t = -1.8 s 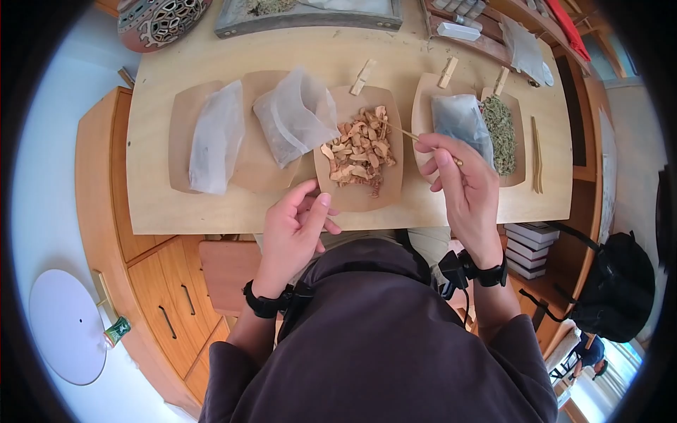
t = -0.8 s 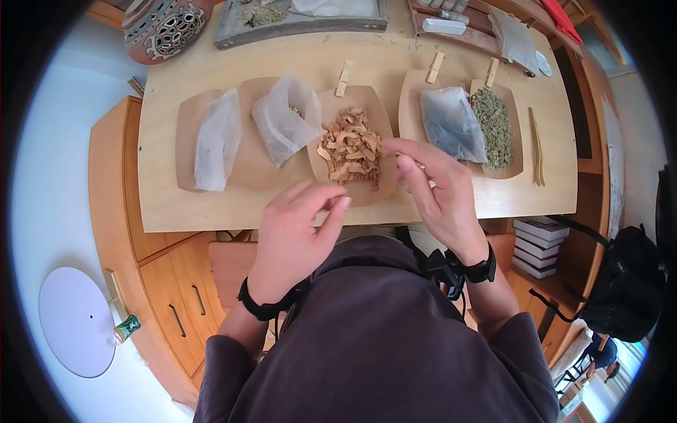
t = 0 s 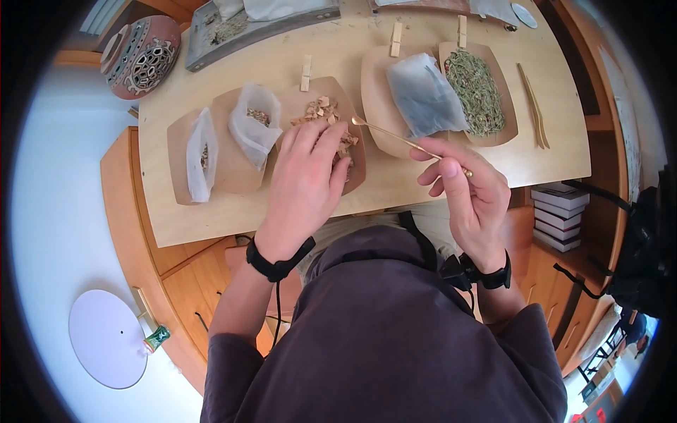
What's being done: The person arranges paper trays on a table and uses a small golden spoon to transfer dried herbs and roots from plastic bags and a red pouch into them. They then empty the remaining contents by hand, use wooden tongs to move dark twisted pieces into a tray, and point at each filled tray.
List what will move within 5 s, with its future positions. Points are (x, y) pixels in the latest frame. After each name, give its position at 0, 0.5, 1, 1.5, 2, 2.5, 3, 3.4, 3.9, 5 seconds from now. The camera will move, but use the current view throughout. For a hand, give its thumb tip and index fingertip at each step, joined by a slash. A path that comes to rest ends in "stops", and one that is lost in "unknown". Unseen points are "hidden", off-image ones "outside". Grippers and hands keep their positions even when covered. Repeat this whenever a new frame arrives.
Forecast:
small golden spoon: (410, 144) (431, 144) (428, 145) (425, 146) (424, 147) (422, 149) (423, 152) (477, 160) (377, 175) (450, 142)
paper tray of dried root slices: (326, 135) (326, 135) (326, 135) (326, 135) (326, 135) (326, 135) (326, 135) (326, 135) (326, 135) (364, 102)
left hand: (343, 162)/(341, 141) (337, 142)/(338, 129) (333, 159)/(337, 137) (313, 110)/(323, 86) (329, 158)/(331, 122) (332, 171)/(331, 147) (336, 179)/(340, 158) (307, 192)/(308, 178) (333, 176)/(327, 145) (298, 201)/(299, 186)
right hand: (439, 159)/(424, 142) (459, 161)/(443, 144) unknown

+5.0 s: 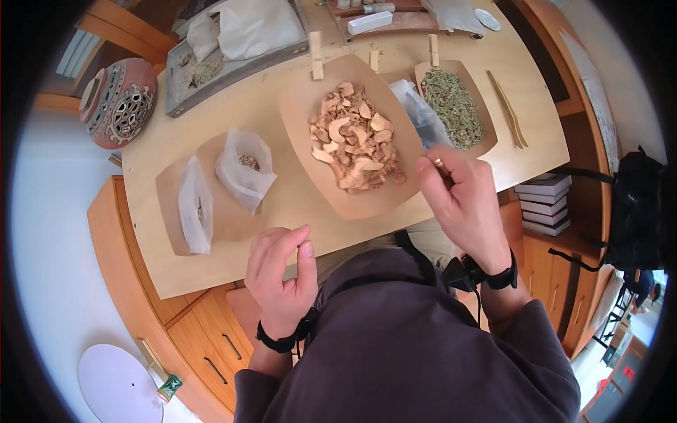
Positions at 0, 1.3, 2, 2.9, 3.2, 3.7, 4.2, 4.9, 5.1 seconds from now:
small golden spoon: (440, 167) (455, 210) (468, 223) (510, 136) (513, 138) hidden hidden hidden (431, 164)
paper tray of dried root slices: (353, 137) (373, 187) (386, 196) (458, 108) stops
left hand: (305, 243)/(304, 229) (357, 194)/(353, 159) (404, 237)/(408, 198) (355, 239)/(358, 226) (358, 226)/(361, 215) (348, 211)/(345, 213) (355, 211)/(350, 213) (263, 253)/(260, 256) (214, 267)/(200, 259)
right hand: (422, 169)/(431, 180) (442, 207)/(450, 216) (458, 218)/(461, 227) (503, 133)/(502, 149) (504, 131)/(506, 152) (512, 137)/(509, 158) (514, 141)/(507, 157) (435, 171)/(444, 186) (418, 161)/(437, 181)

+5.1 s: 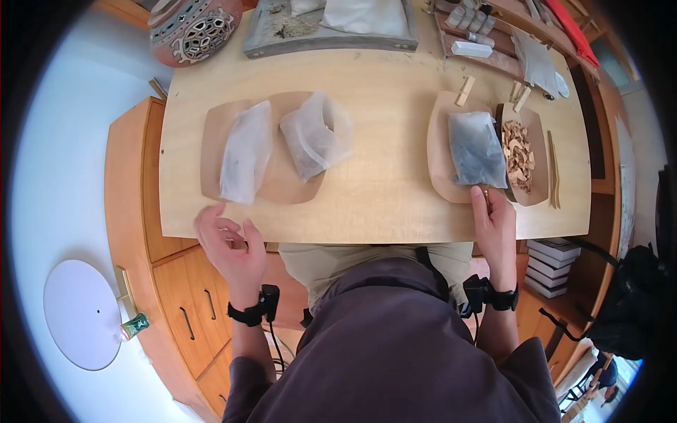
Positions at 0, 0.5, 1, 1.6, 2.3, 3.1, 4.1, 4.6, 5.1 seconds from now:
small golden spoon: (486, 195) (466, 189) (489, 197) (376, 181) (488, 158) (439, 155) (478, 162) (451, 165) (343, 177)
translucent bag of pale root bits: (245, 152) (261, 144) (333, 134) stops
translucent bag of brown herb bits: (315, 134) (326, 133) (410, 119) stops
translucent bag of dark pieces: (476, 149) (452, 140) (472, 142) stops
brown paper tray with clothespin: (460, 148) (433, 143) (454, 142) stops
plain brown paper tray: (232, 150) (240, 149) (301, 139) (299, 131) stops
plain brown paper tray: (295, 148) (307, 145) (387, 134) stops
left hand: (246, 220)/(235, 207) (253, 197)/(255, 182) (324, 190)/(326, 175) (296, 199)/(293, 181) (302, 194)/(304, 181) stops
right hand: (476, 188)/(484, 211) (455, 182)/(466, 204) (479, 189)/(487, 210) (392, 211)/(384, 194) (511, 188)/(496, 173) (450, 183)/(448, 177) (505, 192)/(487, 181) (471, 193)/(464, 190) (358, 199)/(350, 191)

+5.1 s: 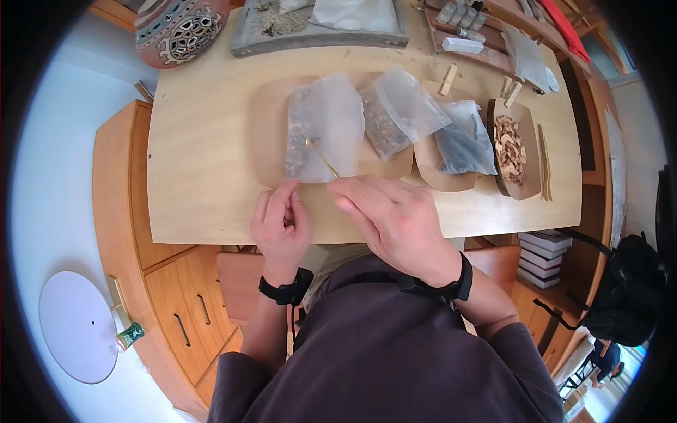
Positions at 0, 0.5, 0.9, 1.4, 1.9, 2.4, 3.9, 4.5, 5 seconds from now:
small golden spoon: (338, 177) (458, 163) (485, 170) (365, 173) (436, 162) (477, 176) (493, 188) (366, 187) (420, 198)
left hand: (292, 195)/(295, 182) (293, 194)/(298, 183) (294, 195)/(298, 183) (294, 195)/(298, 183) (294, 195)/(298, 183) (294, 194)/(297, 183) (294, 195)/(298, 183) (293, 197)/(297, 182) (306, 200)/(300, 187)
right hand: (354, 199)/(346, 192) (484, 195)/(472, 187) (507, 201)/(492, 194) (381, 196)/(379, 189) (457, 185)/(448, 180) (502, 203)/(489, 199) (503, 207)/(498, 206) (388, 217)/(382, 198) (431, 236)/(426, 217)

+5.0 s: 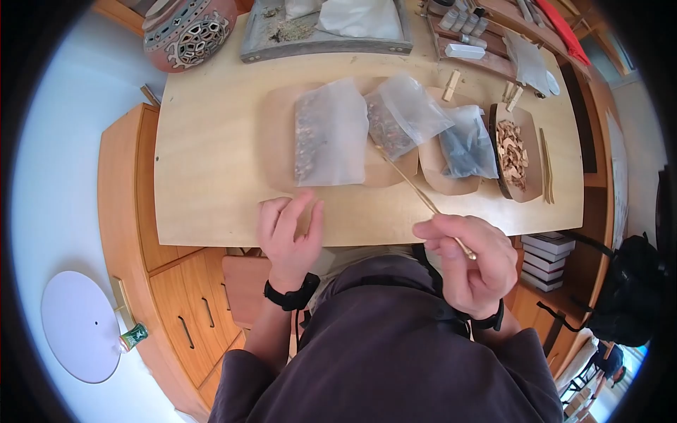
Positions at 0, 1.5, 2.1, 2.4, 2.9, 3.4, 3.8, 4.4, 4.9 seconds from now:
small golden spoon: (425, 200) hidden hidden (387, 220) (395, 207) (392, 156) (351, 116) (322, 95) (337, 96)
translucent bag of pale root bits: (330, 133) (337, 172) (337, 171) (324, 175) (340, 167) (344, 125) (323, 115) (301, 101) (307, 98)
left hand: (314, 203)/(309, 190) (267, 256)/(245, 248) (298, 249)/(283, 234) (267, 226)/(259, 211) (265, 193)/(262, 193) (272, 173)/(259, 161) (274, 175)/(261, 162) stops
right hand: (436, 236)/(431, 218) (444, 204)/(431, 212) (372, 192)/(352, 175) (366, 188)/(350, 159) (373, 168)/(365, 156) (351, 118)/(361, 121) (315, 124)/(328, 99) (283, 120)/(303, 88) (307, 111)/(315, 93)

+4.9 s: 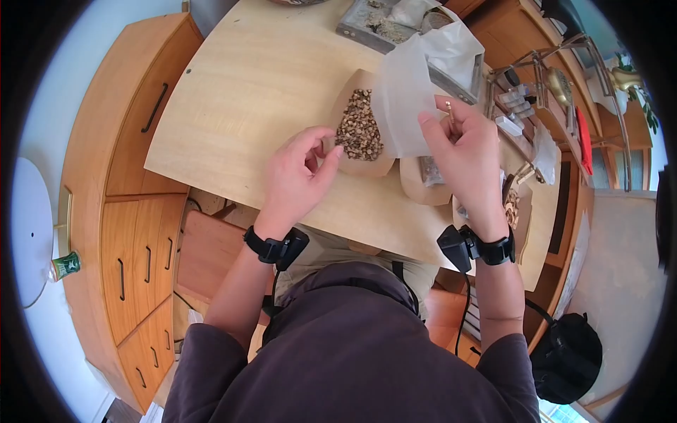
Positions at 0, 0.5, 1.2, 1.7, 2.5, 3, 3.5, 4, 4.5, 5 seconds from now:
small golden spoon: (452, 121) (457, 142) (465, 208) (449, 219) (432, 226) (433, 229) (434, 236) (427, 237) (430, 235) (436, 239)
translucent bag of pale root bits: (404, 100) (408, 112) (415, 139) (370, 90) outside outside stops
left hand: (338, 150)/(331, 134) (337, 151)/(331, 135) (332, 159)/(335, 145) (338, 132)/(336, 131) outside (296, 67)/(287, 66) (289, 140)/(284, 160) (287, 141)/(281, 160) (291, 140)/(283, 159) (295, 147)/(288, 165)
right hand: (426, 117)/(428, 104) (438, 132)/(439, 122) (464, 174)/(453, 164) (433, 216)/(428, 211) (429, 233)/(426, 231) (430, 242)/(428, 236) (432, 249)/(431, 245) (419, 248)/(421, 245) (415, 247)/(417, 244) (414, 245)/(419, 239)

